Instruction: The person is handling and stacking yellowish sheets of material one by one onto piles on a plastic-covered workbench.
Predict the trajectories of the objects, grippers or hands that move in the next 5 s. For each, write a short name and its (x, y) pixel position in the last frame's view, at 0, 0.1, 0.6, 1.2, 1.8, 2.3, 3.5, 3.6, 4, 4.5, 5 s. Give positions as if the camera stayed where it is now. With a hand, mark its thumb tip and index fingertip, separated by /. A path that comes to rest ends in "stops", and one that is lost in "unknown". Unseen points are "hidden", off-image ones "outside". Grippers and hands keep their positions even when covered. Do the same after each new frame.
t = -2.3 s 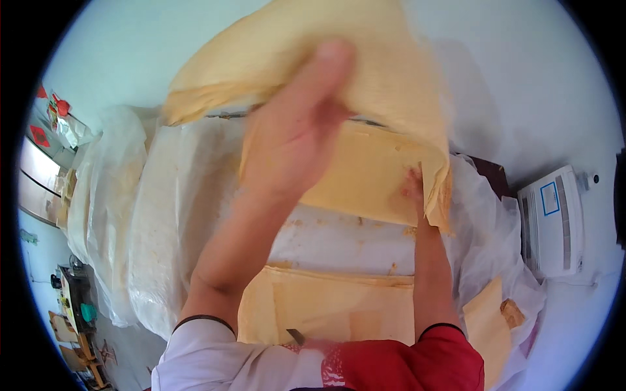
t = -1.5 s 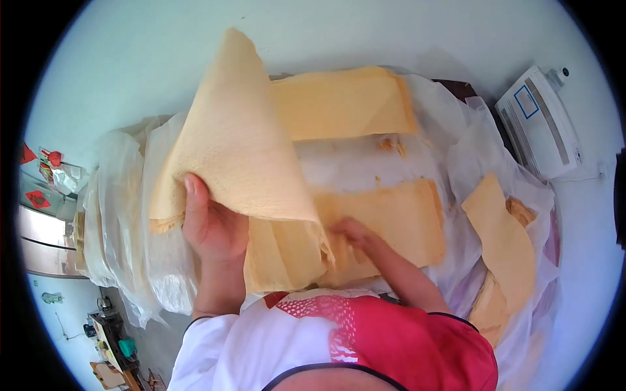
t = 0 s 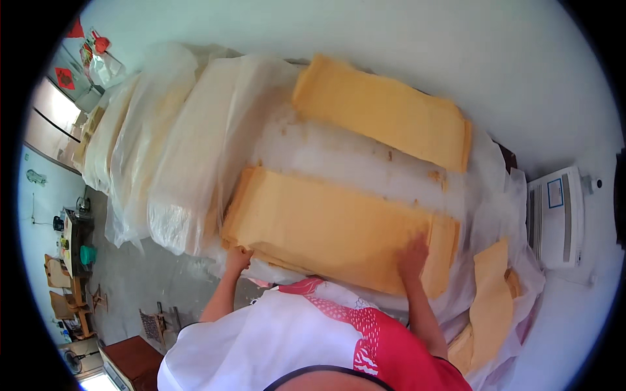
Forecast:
yellowish sheet: (383, 112) (383, 112) (377, 113) (404, 114) (478, 222) (473, 244) (478, 233) stops
yellowish sheet: hidden hidden hidden hidden (384, 113) (384, 113) (374, 111) (374, 109) (373, 90) (373, 100) (396, 59)
left hand: (251, 246)/(249, 253) (258, 223)/(257, 229) (308, 122)/(306, 121) (324, 110)/(320, 105) (432, 176)/(432, 178) (363, 165)/(365, 164) (328, 101)/(328, 103) (331, 90)/(332, 90) (354, 68)/(353, 69) (356, 90)/(361, 95) (400, 55)/(403, 56)
right hand: (406, 247)/(417, 235) (385, 246)/(392, 233) (431, 156)/(427, 157) (478, 156)/(482, 151) (525, 265)/(527, 263) (484, 296)/(483, 294) (382, 152)/(382, 150) (378, 146)/(379, 143) (364, 102)/(375, 86) (357, 100)/(356, 92) (406, 132)/(419, 123)

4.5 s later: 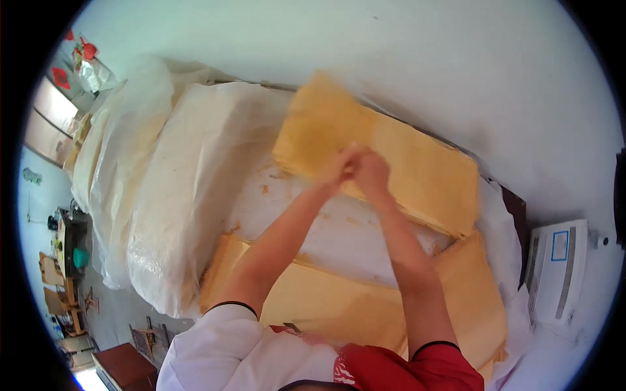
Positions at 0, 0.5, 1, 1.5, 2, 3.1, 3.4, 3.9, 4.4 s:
yellowish sheet: (377, 152) (413, 106) (447, 50) (346, 233) (349, 309) stops
left hand: (355, 148)/(361, 152) (422, 113)/(424, 111) outside (300, 275)/(319, 240) (277, 325)/(285, 320) (294, 316)/(302, 295) (292, 315)/(302, 293) (293, 309)/(300, 289) (296, 314)/(298, 296)
right hand: (356, 160)/(356, 147) (412, 189)/(428, 179) (455, 194)/(436, 184) (438, 296)/(429, 281) (436, 340)/(443, 328) (366, 318)/(379, 306) (368, 318)/(380, 305) (410, 286)/(415, 279) (441, 213)/(438, 213)

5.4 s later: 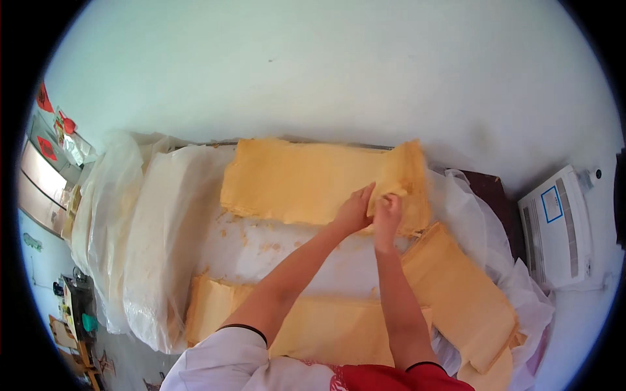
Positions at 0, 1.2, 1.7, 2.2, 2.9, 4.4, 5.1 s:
yellowish sheet: (328, 181) (275, 84) (257, 319) (288, 325) (307, 327) stops
yellowish sheet: hidden (316, 197) (316, 197) (316, 197) (316, 197) (296, 185) (295, 185)
right hand: (380, 199)/(383, 196) (325, 180)/(334, 153) (396, 352)/(381, 344) (352, 366)/(349, 360) (365, 339)/(373, 326) (266, 213)/(266, 196) (269, 202)/(266, 197)

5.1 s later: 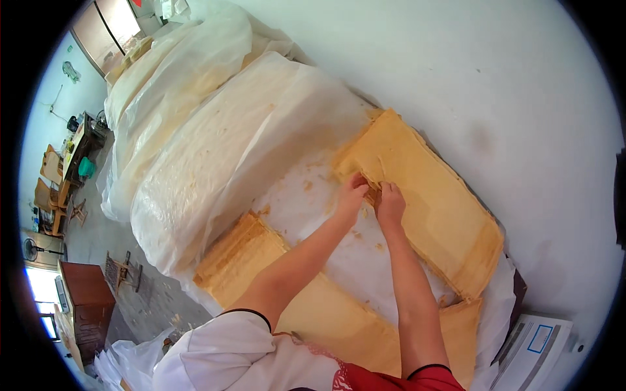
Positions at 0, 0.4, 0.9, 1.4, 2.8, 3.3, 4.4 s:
yellowish sheet: (423, 200) (434, 201) (460, 181) (464, 185) (585, 183) (430, 313) (330, 359)
left hand: (368, 186)/(362, 173) (381, 190)/(386, 175) (383, 206)/(393, 189) (409, 216)/(412, 218) (609, 158)/(610, 135) (411, 318)/(430, 289) (266, 322)/(296, 318)
right hand: (381, 192)/(382, 185) (385, 188)/(392, 181) (466, 184)/(467, 184) (468, 184)/(470, 184) (461, 256)/(475, 255) (436, 367)/(438, 347) (298, 351)/(316, 334)

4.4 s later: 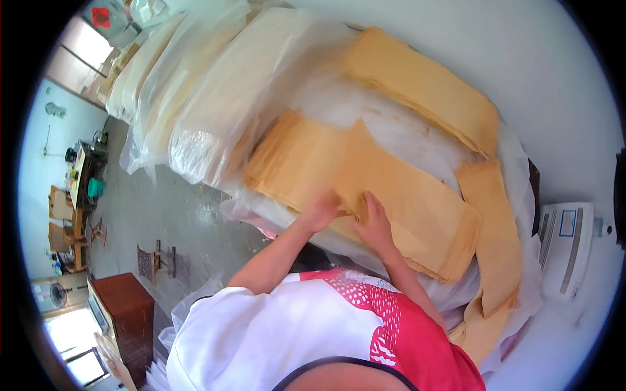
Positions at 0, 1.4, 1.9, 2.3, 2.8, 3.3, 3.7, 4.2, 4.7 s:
yellowish sheet: (391, 200) (438, 189) (484, 203) (538, 246) (579, 191) (500, 158) (365, 191) (368, 194) (374, 192)
left hand: (323, 184)/(347, 183) (342, 204)/(337, 197) (406, 226)/(417, 210) (412, 244)/(426, 233) (456, 211)/(462, 170) (386, 159)/(403, 150) (350, 226)/(366, 218) (341, 229)/(358, 221) (363, 126)/(362, 118)
right hand: (357, 223)/(369, 196) (452, 215)/(454, 206) (503, 236)/(505, 226) (575, 285)/(577, 278) (600, 223)/(600, 206) (547, 176)/(542, 153) (450, 233)/(440, 224) (427, 255)/(428, 256) (425, 179)/(431, 170)

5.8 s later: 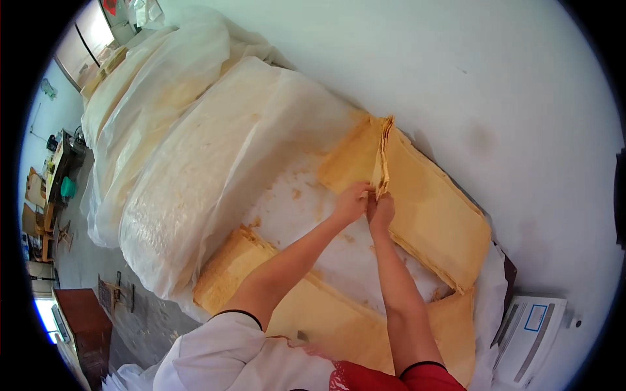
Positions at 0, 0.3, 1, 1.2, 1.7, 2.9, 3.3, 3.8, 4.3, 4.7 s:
yellowish sheet: (421, 200) (439, 185) (426, 205) (442, 197) (438, 188) (347, 351) (348, 346) (352, 346) (367, 332) (421, 345)
left hand: (365, 200)/(369, 188) (366, 212)/(372, 197) (391, 181)/(397, 183) (424, 172)/(429, 173) (450, 232)/(462, 190) (298, 354)/(300, 335) (306, 349)/(306, 324) (309, 342)/(313, 329) (289, 330)/(291, 329) (276, 328)/(275, 325)
right hand: (368, 196)/(378, 191) (440, 190)/(446, 184) (383, 248)/(389, 236) (415, 241)/(428, 231) (468, 287)/(461, 270) (314, 359)/(331, 341) (316, 345)/(324, 331) (318, 344)/(325, 333) (364, 355)/(362, 349) (452, 382)/(454, 371)

